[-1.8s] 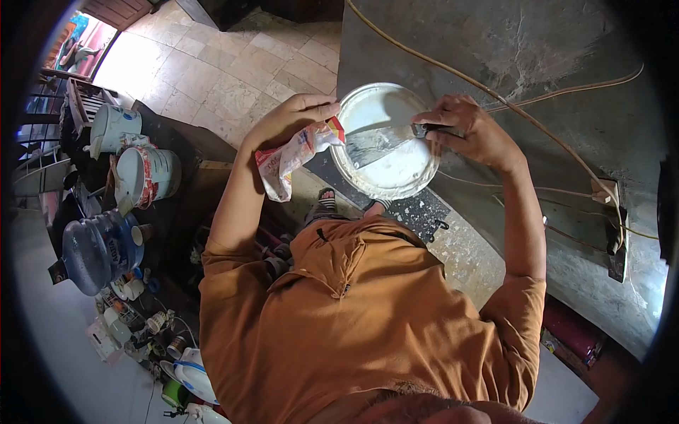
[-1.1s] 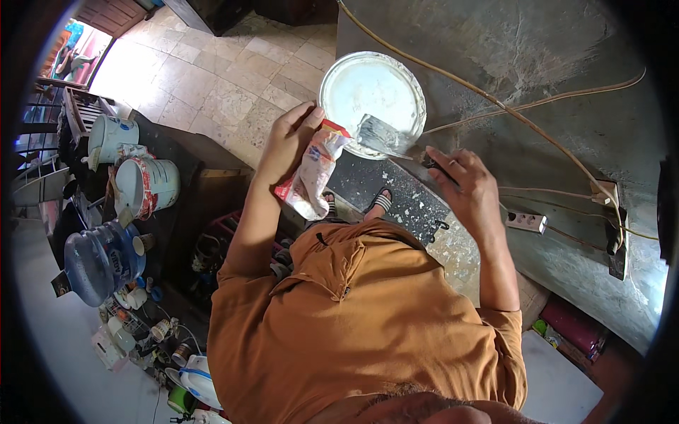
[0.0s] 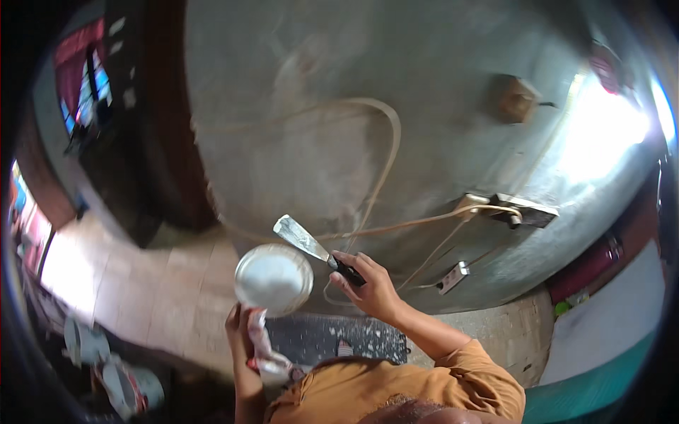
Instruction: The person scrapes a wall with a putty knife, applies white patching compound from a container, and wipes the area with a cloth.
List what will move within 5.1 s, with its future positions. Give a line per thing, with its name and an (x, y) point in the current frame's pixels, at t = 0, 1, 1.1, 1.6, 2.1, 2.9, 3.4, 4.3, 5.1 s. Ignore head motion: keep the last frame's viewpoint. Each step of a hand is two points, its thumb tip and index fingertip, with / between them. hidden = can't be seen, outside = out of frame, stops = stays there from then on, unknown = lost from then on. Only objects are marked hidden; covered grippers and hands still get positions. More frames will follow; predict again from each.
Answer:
putty knife with black handle: (318, 250) outside outside (461, 7) outside outside outside (418, 4) (434, 16)
round white bucket lid: (274, 280) (260, 275) (259, 276) (258, 281) (259, 282) (257, 281) (256, 283) (260, 283) (264, 283)
crumpled red and white packet: (265, 350) (253, 337) stops
left hand: (250, 308)/(252, 307) (233, 301)/(240, 296) (232, 303)/(239, 298) (229, 307)/(235, 301) (228, 306)/(238, 301) (226, 304)/(236, 301) (226, 305)/(236, 302) (229, 306)/(237, 301) (232, 304)/(243, 302)
right hand: (337, 273)/(339, 252) (526, 23)/(518, 32) (520, 18)/(512, 28) (479, 29)/(462, 41) (459, 8)/(437, 22) outside/(405, 18) outside/(419, 14) (412, 13)/(388, 32) (428, 23)/(410, 40)

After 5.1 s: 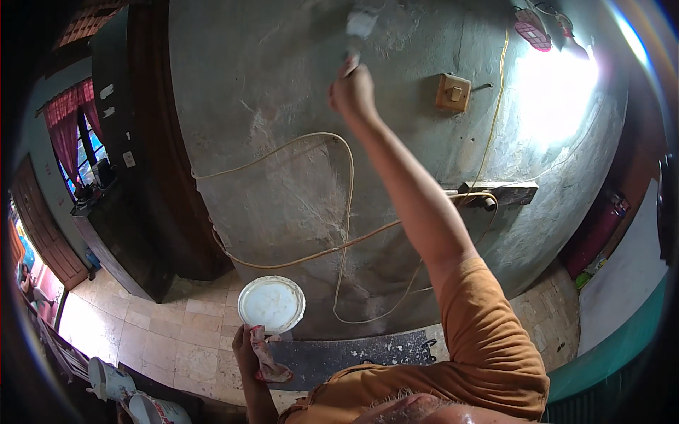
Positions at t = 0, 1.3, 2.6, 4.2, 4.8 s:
putty knife with black handle: (355, 45) (337, 25) (327, 27) (304, 312) (299, 323)
round white bucket lid: (272, 304) (260, 318) (256, 315) (258, 323) (253, 324)
crumpled red and white packet: (266, 358) (260, 370) (253, 369) (254, 381) (249, 384)
left hand: (245, 326)/(255, 324) (238, 340)/(246, 336) (231, 337)/(238, 333) (232, 346)/(238, 339) (232, 349)/(240, 346)
right hand: (351, 53)/(342, 71) (327, 29)/(308, 43) (320, 33)/(302, 49) (317, 306)/(306, 300) (314, 318)/(304, 312)

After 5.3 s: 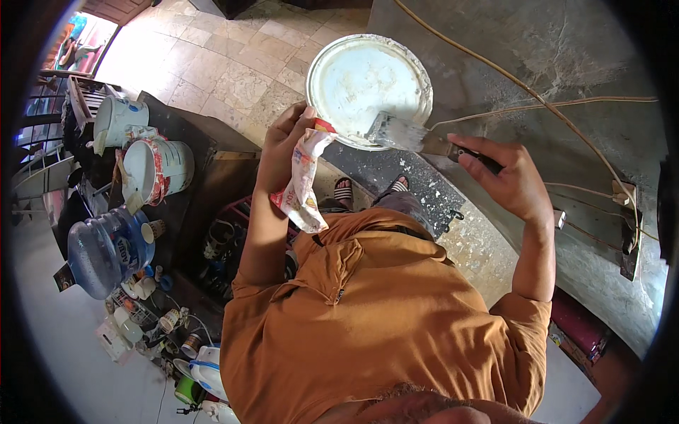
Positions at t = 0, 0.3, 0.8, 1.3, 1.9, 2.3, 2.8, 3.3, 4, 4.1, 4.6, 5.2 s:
putty knife with black handle: (435, 144) (415, 140) (413, 146) (465, 123) (453, 123) (446, 99) (435, 85) (458, 78) (452, 104) (443, 109) (408, 84) (383, 99)
round white bucket lid: (369, 92) (376, 98) (386, 111) (374, 96) (369, 79) (368, 86) (378, 105) (375, 96) (376, 85) (375, 83) (380, 89) (369, 95)
crumpled red and white packet: (304, 177) (312, 179) (314, 187) (318, 184) (357, 182) (347, 183) (325, 189) (312, 184) (339, 179) (348, 179) (355, 184) (324, 185)
left hand: (311, 108)/(325, 104) (319, 110)/(333, 108) (324, 118)/(336, 121) (320, 118)/(333, 116) (332, 121)/(342, 117) (328, 118)/(339, 115) (325, 123)/(334, 123) (316, 116)/(328, 111) (334, 113)/(342, 106) (338, 114)/(345, 105) (338, 123)/(345, 113) (322, 117)/(332, 120)
right hand: (459, 160)/(453, 136) (445, 159)/(439, 136) (441, 164)/(435, 140) (483, 161)/(486, 133) (466, 160)/(471, 131) (462, 132)/(463, 106) (461, 115)/(457, 85) (485, 111)/(478, 81) (470, 141)/(471, 114) (464, 143)/(463, 118) (429, 121)/(430, 89) (409, 135)/(407, 104)

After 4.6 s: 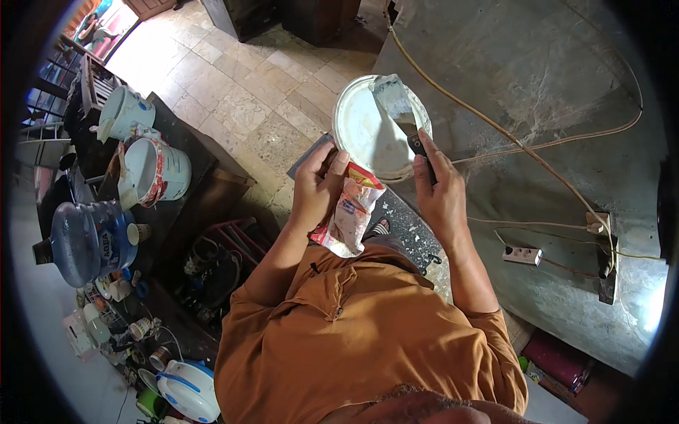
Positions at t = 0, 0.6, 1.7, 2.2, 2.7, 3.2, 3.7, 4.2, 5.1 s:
putty knife with black handle: (406, 126) (383, 137) hidden hidden hidden hidden hidden hidden hidden
round white bucket lid: (382, 128) (373, 132) (426, 135) (430, 140) (407, 137) (414, 143) (419, 145) (417, 143) (424, 144)
crumpled red and white packet: (351, 211) (323, 208) (355, 193) (360, 200) (347, 202) (353, 204) (357, 201) (355, 199) (362, 198)
left hand: (343, 153)/(349, 146) (331, 146)/(337, 151) (368, 138)/(376, 137) (374, 148)/(385, 143) (354, 155)/(363, 149) (362, 151)/(372, 149) (367, 149)/(377, 149) (368, 146)/(375, 145) (373, 147)/(381, 147)
right hand: (421, 160)/(424, 132) (403, 171)/(404, 144) unknown

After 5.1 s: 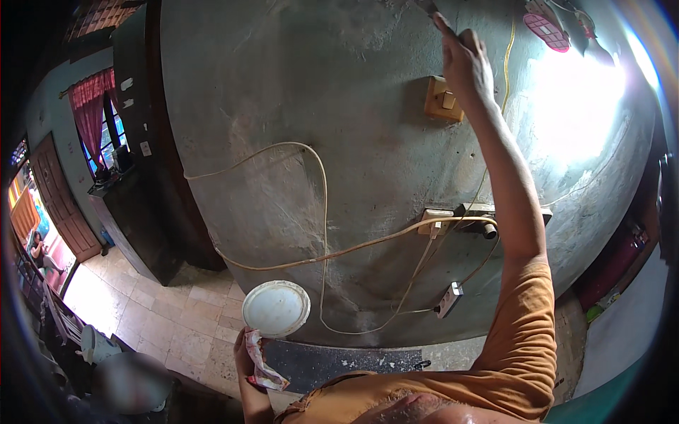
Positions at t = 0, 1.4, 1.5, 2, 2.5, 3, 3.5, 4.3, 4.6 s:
putty knife with black handle: (434, 13) (351, 26) (372, 10) (376, 18) (356, 21) (361, 22) (394, 25) (349, 68) (374, 52)
right hand: (445, 47)/(434, 19) (339, 64)/(363, 28) (350, 53)/(378, 18) (347, 59)/(378, 28) (340, 57)/(366, 25) (348, 58)/(374, 24) (374, 65)/(399, 31) (339, 105)/(360, 65) (355, 92)/(379, 57)

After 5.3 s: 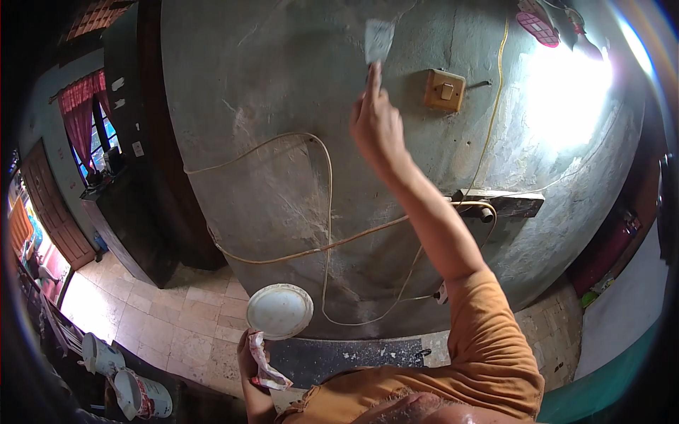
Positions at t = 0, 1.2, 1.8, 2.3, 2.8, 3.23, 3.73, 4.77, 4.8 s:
putty knife with black handle: (375, 63) (363, 92) (391, 62) (419, 28) (411, 49) (381, 88) (401, 74) (377, 82) (381, 73)
right hand: (361, 98)/(383, 65) (366, 123)/(379, 86) (383, 92)/(397, 66) (423, 43)/(406, 46) (415, 66)/(398, 81) (383, 103)/(372, 122) (405, 86)/(389, 106) (375, 103)/(368, 127) (381, 91)/(372, 115)

